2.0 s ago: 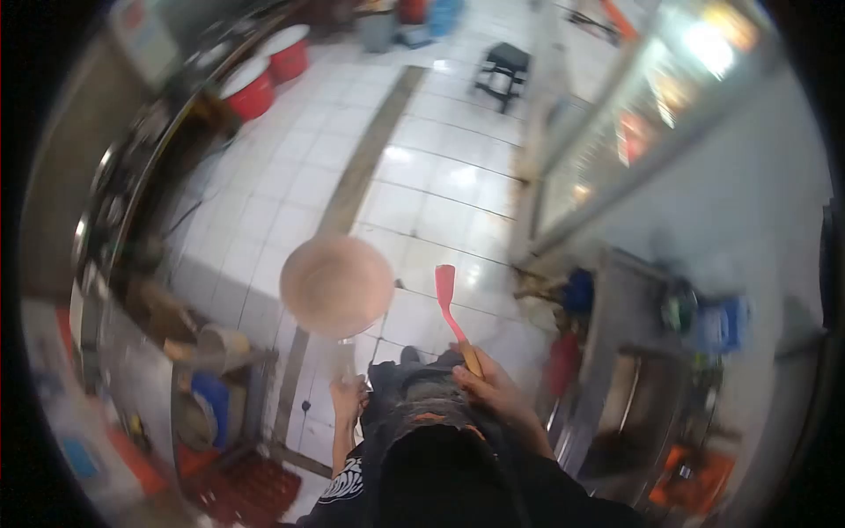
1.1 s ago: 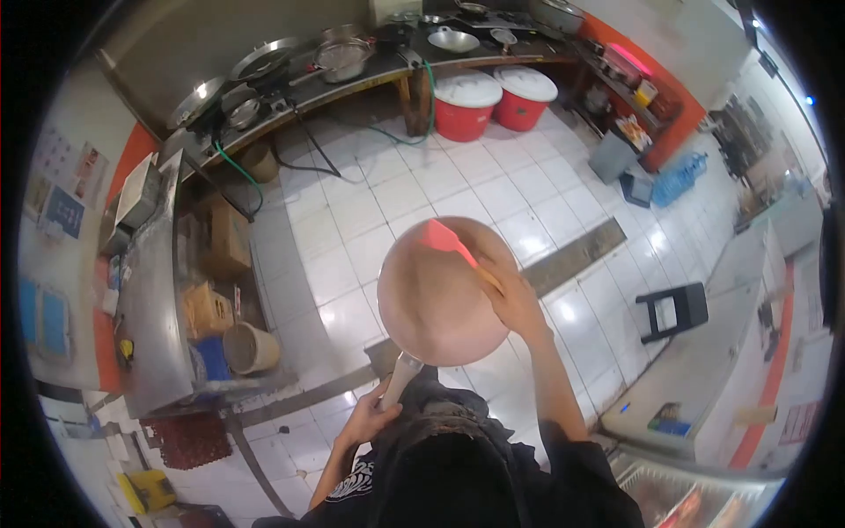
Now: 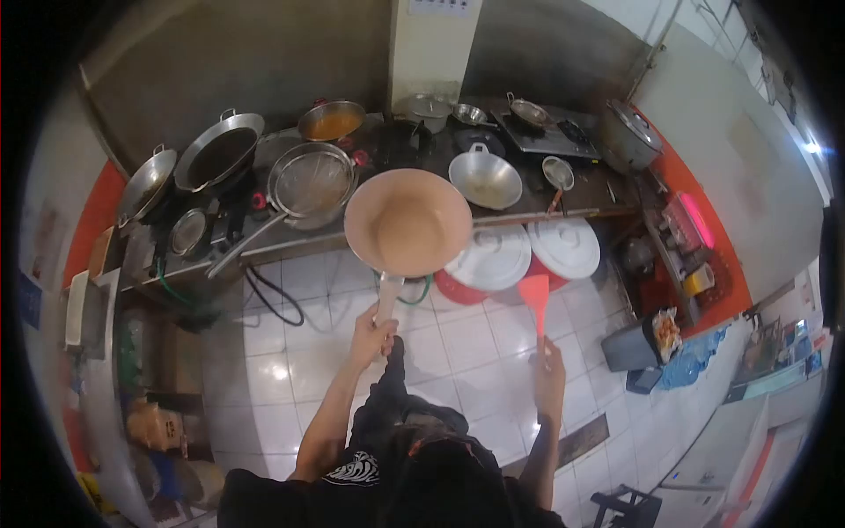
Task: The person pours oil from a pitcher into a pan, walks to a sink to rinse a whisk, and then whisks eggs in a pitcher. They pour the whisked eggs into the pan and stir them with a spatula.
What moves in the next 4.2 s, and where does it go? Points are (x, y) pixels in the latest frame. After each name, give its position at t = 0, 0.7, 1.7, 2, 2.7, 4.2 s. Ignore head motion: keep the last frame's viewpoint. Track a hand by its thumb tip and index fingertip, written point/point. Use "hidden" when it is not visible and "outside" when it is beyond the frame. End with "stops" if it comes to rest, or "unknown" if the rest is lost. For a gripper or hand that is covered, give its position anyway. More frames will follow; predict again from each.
pink frying pan: (408, 224) (399, 135) stops
red spatula with wooden handle: (540, 317) (466, 214) (342, 237) (303, 264) (292, 312) (297, 316)
left hand: (394, 323)/(394, 308) (412, 161)/(410, 160) (346, 232)/(351, 239) (306, 259)/(312, 263) (292, 304)/(300, 309) (296, 311)/(305, 315)
right hand: (536, 356)/(547, 339) (475, 229)/(479, 222) (416, 219)/(409, 219) (417, 220)/(413, 221) (414, 223)/(414, 228) (456, 182)/(458, 183)

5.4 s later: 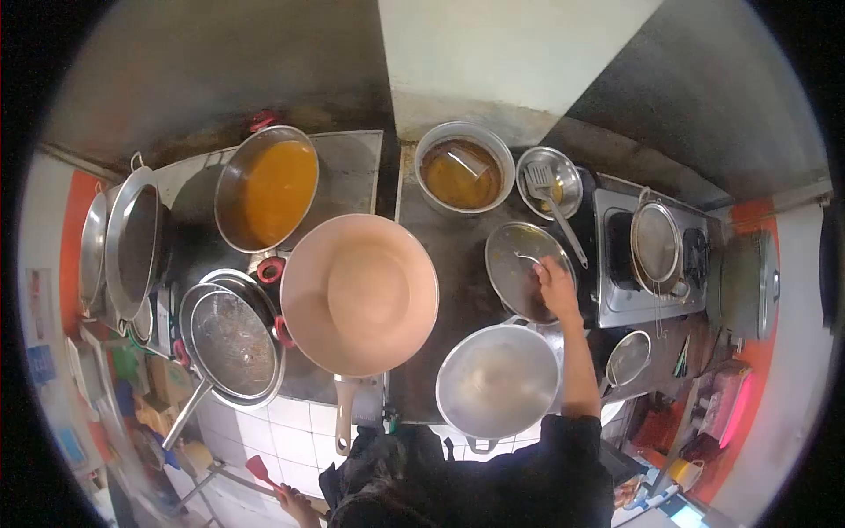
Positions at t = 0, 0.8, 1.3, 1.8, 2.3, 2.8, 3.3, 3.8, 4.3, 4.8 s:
red spatula with wooden handle: (275, 484) (283, 494) (294, 513) (294, 508) (307, 426) (326, 429) stops
small clear oil pitcher: (465, 165) (465, 165) (459, 167) (470, 160) (390, 199) (319, 272) (296, 266) (282, 265) (374, 223) (455, 185)
left hand: (280, 484)/(287, 488) (290, 495)/(297, 499) (299, 512)/(310, 516) (301, 508)/(308, 511) (317, 433)/(322, 432) (343, 441)/(346, 438) (343, 445)/(346, 440) (344, 448)/(342, 436) (346, 445)/(339, 428) (346, 445)/(337, 428)
right hand: (540, 267)/(543, 264) (498, 169)/(488, 156) (473, 160)/(471, 155) (490, 154)/(485, 158) (424, 192)/(418, 172) (348, 290)/(313, 270) (332, 283)/(291, 268) (323, 289)/(281, 274) (394, 233)/(391, 205) (497, 200)/(506, 188)

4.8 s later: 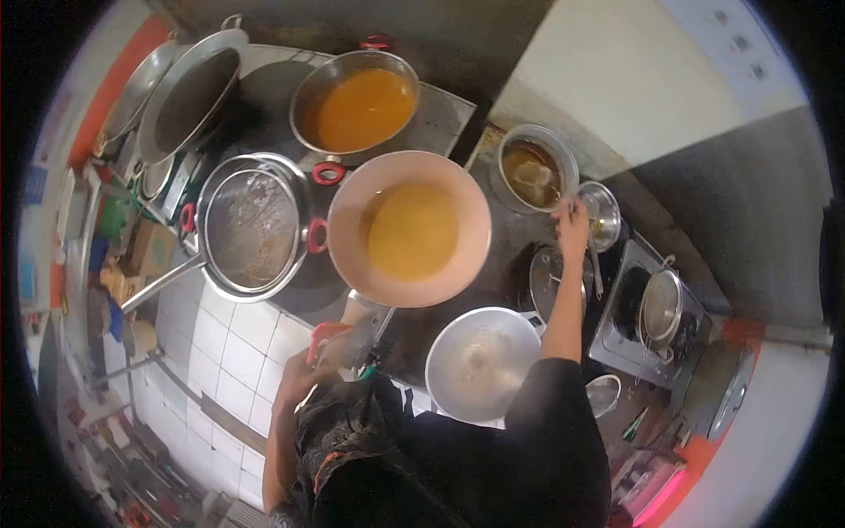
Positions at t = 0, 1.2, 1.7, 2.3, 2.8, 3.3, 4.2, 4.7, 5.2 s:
red spatula with wooden handle: (314, 348) (257, 373) (265, 385) (252, 466) (240, 505) (235, 527) (188, 518) (150, 483) (140, 486)
round glass pot lid: (549, 281) (542, 170) stops
left hand: (333, 368)/(328, 349) (269, 379)/(269, 376) (276, 395)/(276, 389) (259, 474)/(261, 471) outside (234, 526)/(239, 525) (184, 514)/(187, 515) (148, 481)/(148, 478) (137, 484)/(137, 481)
right hand: (562, 204)/(570, 199) (543, 165)/(547, 163) (506, 430)/(528, 428) (335, 466)/(340, 452) (222, 459)/(218, 448) (159, 444)/(156, 436) (113, 500)/(107, 493) (110, 492)/(104, 488) unknown

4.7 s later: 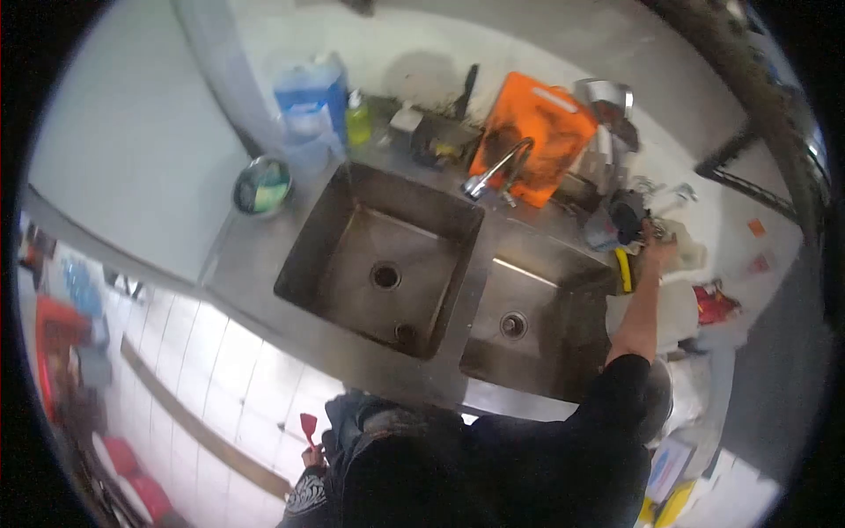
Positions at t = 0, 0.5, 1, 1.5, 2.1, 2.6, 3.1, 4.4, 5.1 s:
red spatula with wooden handle: (310, 440) (321, 452) (301, 457) (208, 446) (197, 485) (124, 459) (110, 445) hidden hidden
metal whisk: (654, 227) (666, 216) (681, 298) (240, 390) (126, 398) (107, 378) (96, 365) (50, 354) (50, 354)
left hand: (320, 442)/(322, 445) (332, 456)/(333, 461) (309, 462)/(313, 464) (213, 452)/(220, 452) (195, 479)/(202, 481) (124, 457)/(128, 457) (109, 442)/(112, 443) unknown
right hand: (646, 226)/(674, 231) (675, 200)/(699, 206) (720, 271)/(750, 283) (235, 314)/(238, 300) (110, 407)/(117, 403) (120, 372)/(122, 371) (88, 370)/(90, 369) unknown

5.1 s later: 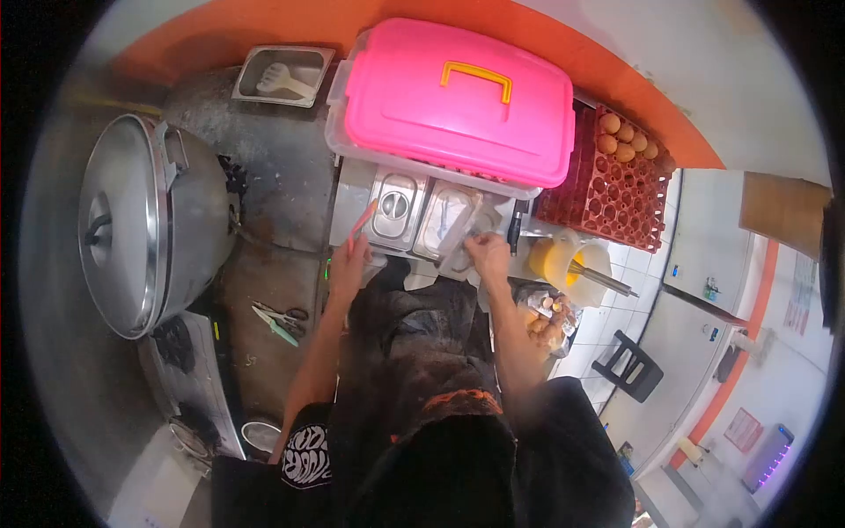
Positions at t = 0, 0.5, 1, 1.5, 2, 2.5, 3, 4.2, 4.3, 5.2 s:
red spatula with wooden handle: (357, 228) (345, 233) (339, 229) (345, 220) (351, 214) (354, 206) (385, 197) (384, 200) (385, 200) (387, 193)
rectangular steel container lid: (461, 230) (497, 229) stops
pale blue plastic spoon: hidden (446, 218) (455, 216) (454, 247) (571, 291) (583, 293) (463, 229) (504, 250) (554, 271) (487, 230)
left hand: (362, 241)/(365, 257) (352, 237)/(358, 250) (348, 234)/(354, 247) (350, 228)/(355, 241) (359, 220)/(363, 233) (364, 213)/(366, 227) (396, 215)/(387, 212) stops
right hand: (469, 242)/(480, 247) (487, 226)/(493, 222) (469, 214)/(461, 207) (464, 253)/(469, 249) (572, 316)/(570, 312) (588, 313)/(591, 310) (482, 242)/(483, 237) (532, 271)/(528, 266) (571, 298)/(571, 292) (502, 230)/(509, 222)

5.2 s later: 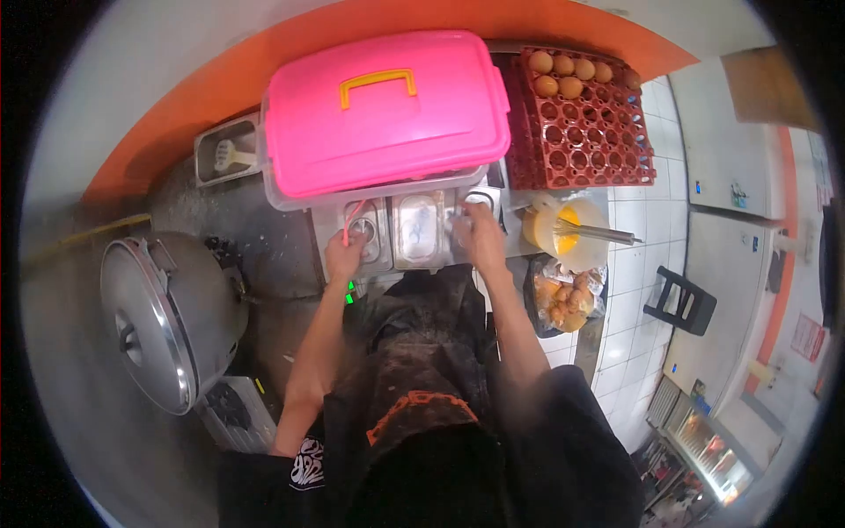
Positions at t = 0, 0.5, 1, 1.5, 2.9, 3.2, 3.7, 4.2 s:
red spatula with wooden handle: (347, 224) (332, 230) (359, 223) (355, 229) (300, 305) (301, 287) (303, 285) (295, 304)
rectangular steel container lid: (478, 211) (477, 228) (417, 227) (409, 230) stops
rectangular steel container lid: (363, 231) (363, 231) (363, 231) (361, 237) (318, 313) (313, 292) (314, 292) (310, 309)
pale blue plastic spoon: (448, 228) (412, 219) hidden hidden hidden hidden hidden hidden
bright blue plastic spoon: hidden hidden hidden hidden (367, 246) (480, 256) (440, 252) (364, 245)
left hand: (364, 236)/(359, 237) (347, 238)/(343, 240) (364, 232)/(356, 235) (358, 235)/(350, 239) (306, 310)/(304, 314) (309, 296)/(304, 295) (311, 294)/(305, 295) (301, 309)/(300, 314)
right hand: (462, 222)/(468, 211) (480, 225)/(495, 208) (416, 228)/(421, 210) (402, 243)/(406, 224) (384, 243)/(386, 239) (496, 268)/(496, 264) (462, 257)/(469, 252) (372, 242)/(374, 240)

